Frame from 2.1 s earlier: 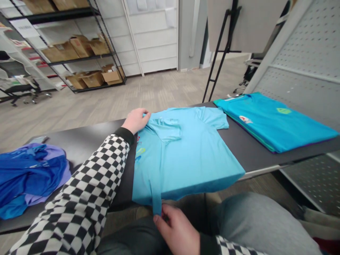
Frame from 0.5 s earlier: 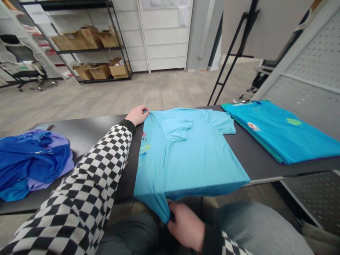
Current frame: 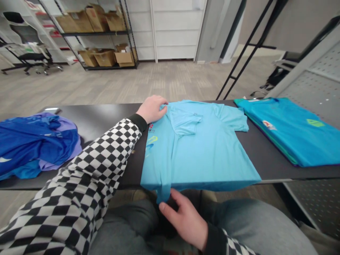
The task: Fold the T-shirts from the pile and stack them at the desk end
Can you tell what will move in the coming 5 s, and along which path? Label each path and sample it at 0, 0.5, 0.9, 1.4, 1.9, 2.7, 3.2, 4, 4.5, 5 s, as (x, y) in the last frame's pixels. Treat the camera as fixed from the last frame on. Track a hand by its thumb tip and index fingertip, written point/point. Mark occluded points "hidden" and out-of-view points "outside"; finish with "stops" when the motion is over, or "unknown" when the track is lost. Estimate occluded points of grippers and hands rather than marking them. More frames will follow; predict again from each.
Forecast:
left hand: (165, 107)/(167, 106) (168, 120)/(172, 111) (171, 123)/(174, 111) (177, 153)/(180, 156) (183, 148)/(183, 151) (166, 119)/(169, 111) (164, 118)/(165, 109) (152, 143)/(154, 132) (177, 162)/(172, 142) (170, 163)/(166, 142)
right hand: (161, 204)/(158, 197) (172, 194)/(172, 195) (180, 189)/(181, 198) (181, 189)/(181, 197) (184, 189)/(183, 198) (172, 194)/(171, 192) (173, 192)/(173, 191) (207, 221)/(204, 222) (211, 139)/(209, 129) (212, 138)/(210, 128)

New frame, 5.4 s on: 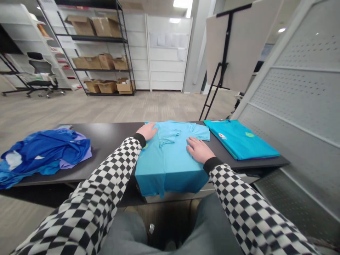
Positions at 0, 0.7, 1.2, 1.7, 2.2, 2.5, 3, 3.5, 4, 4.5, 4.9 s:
light blue T-shirt: (173, 156) (173, 156) (171, 153) (169, 152) (166, 153) (162, 157) (163, 157) (165, 157) (164, 156) (164, 145) (165, 147)
left hand: (156, 129)/(156, 125) (156, 127)/(153, 121) (166, 136)/(163, 129) (155, 127)/(159, 125) (148, 124)/(152, 123) (145, 124)/(148, 126) (152, 129)/(149, 131) (147, 132)/(146, 132) (145, 132)/(146, 128) (192, 165)/(201, 162) (192, 172)/(191, 176)
right hand: (187, 146)/(186, 140) (187, 147)/(187, 141) (197, 134)/(196, 136) (202, 126)/(205, 126) (176, 111)/(177, 109) (147, 122)/(148, 121) (170, 118)/(168, 117) (177, 124)/(173, 125) (176, 122)/(174, 123) (170, 129)/(166, 127) (168, 129)/(165, 126)

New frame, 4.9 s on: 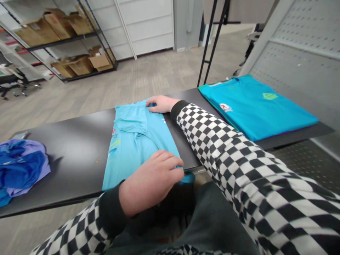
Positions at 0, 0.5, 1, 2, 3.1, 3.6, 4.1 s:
light blue T-shirt: (141, 142) (142, 146) (143, 148) (141, 145) (147, 145) (141, 145) (142, 145)
left hand: (177, 175)/(177, 180) (162, 195)/(160, 184) (163, 187)/(159, 199) (162, 187)/(170, 186) (162, 189)/(163, 192) (154, 189)/(155, 190) (153, 189)/(157, 198)
right hand: (150, 110)/(146, 107) (150, 110)/(146, 106) (150, 110)/(146, 106) (142, 136)/(144, 132) (131, 123)/(138, 123) (144, 110)/(149, 109) (150, 106)/(155, 105)

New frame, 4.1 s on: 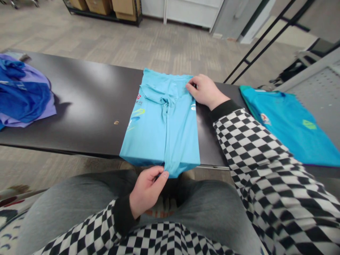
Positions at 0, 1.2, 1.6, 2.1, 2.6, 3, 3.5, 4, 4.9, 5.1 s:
left hand: (168, 171)/(168, 180) (157, 193)/(160, 184) (158, 79)/(157, 84) (150, 77)/(150, 81) (162, 75)/(156, 78) (164, 94)/(161, 98) (162, 100)/(161, 95) (165, 89)/(154, 96) (150, 78)/(149, 63) (133, 98)/(135, 85)
right hand: (184, 85)/(187, 87) (193, 82)/(192, 83) (192, 80)/(192, 70) (192, 79)/(191, 81) (196, 76)/(193, 78) (177, 91)/(176, 84) (178, 91)/(177, 83) (178, 91)/(177, 83) (193, 81)/(192, 74) (217, 91)/(212, 86)

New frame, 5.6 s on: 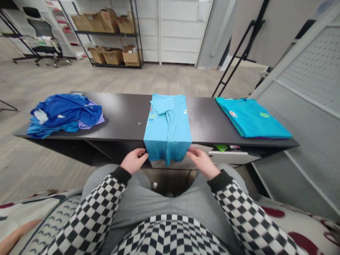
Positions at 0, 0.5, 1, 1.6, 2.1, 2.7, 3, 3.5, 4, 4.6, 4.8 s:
light blue T-shirt: (168, 127) (168, 130) (167, 132) (168, 138) (168, 153) (167, 151) (166, 153) (166, 158) (170, 123) (169, 119) (170, 118)
left hand: (147, 154)/(146, 152) (160, 164)/(157, 157) (161, 163)/(157, 159) (158, 166)/(154, 164) (151, 179)/(142, 157) (132, 175)/(142, 164) (131, 179)/(139, 171) (145, 173)/(149, 164) (154, 105)/(156, 109) (159, 99)/(164, 102) (158, 99)/(164, 102)
right hand: (186, 152)/(186, 152) (173, 165)/(173, 157) (173, 163)/(176, 160) (180, 170)/(183, 168) (184, 189)/(186, 180) (198, 181)/(184, 176) (195, 180)/(185, 173) (192, 171)/(184, 160) (195, 109)/(188, 111) (186, 102)/(180, 105) (186, 99)/(180, 102)

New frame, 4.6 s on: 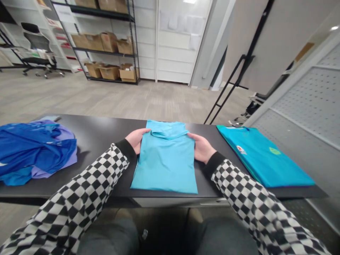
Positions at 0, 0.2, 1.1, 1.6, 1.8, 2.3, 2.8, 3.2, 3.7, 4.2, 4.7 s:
light blue T-shirt: (166, 158) (167, 157) (166, 152) (165, 150) (165, 150) (165, 150) (165, 150) (166, 163) (169, 221) outside (170, 180)
left hand: (154, 130)/(159, 133) (153, 129)/(160, 133) (153, 125)/(155, 121) (151, 118)/(150, 115) (146, 117)/(146, 110) (166, 143)/(166, 135) (144, 187)/(151, 169) (134, 199)/(144, 195) outside outside (147, 153)/(150, 152)
right hand: (186, 134)/(179, 137) (186, 131)/(178, 134) (180, 128)/(178, 124) (181, 123)/(181, 119) (186, 122)/(184, 117) (168, 138)/(170, 129) (183, 190)/(176, 168) (196, 199)/(185, 193) outside outside (195, 157)/(193, 157)

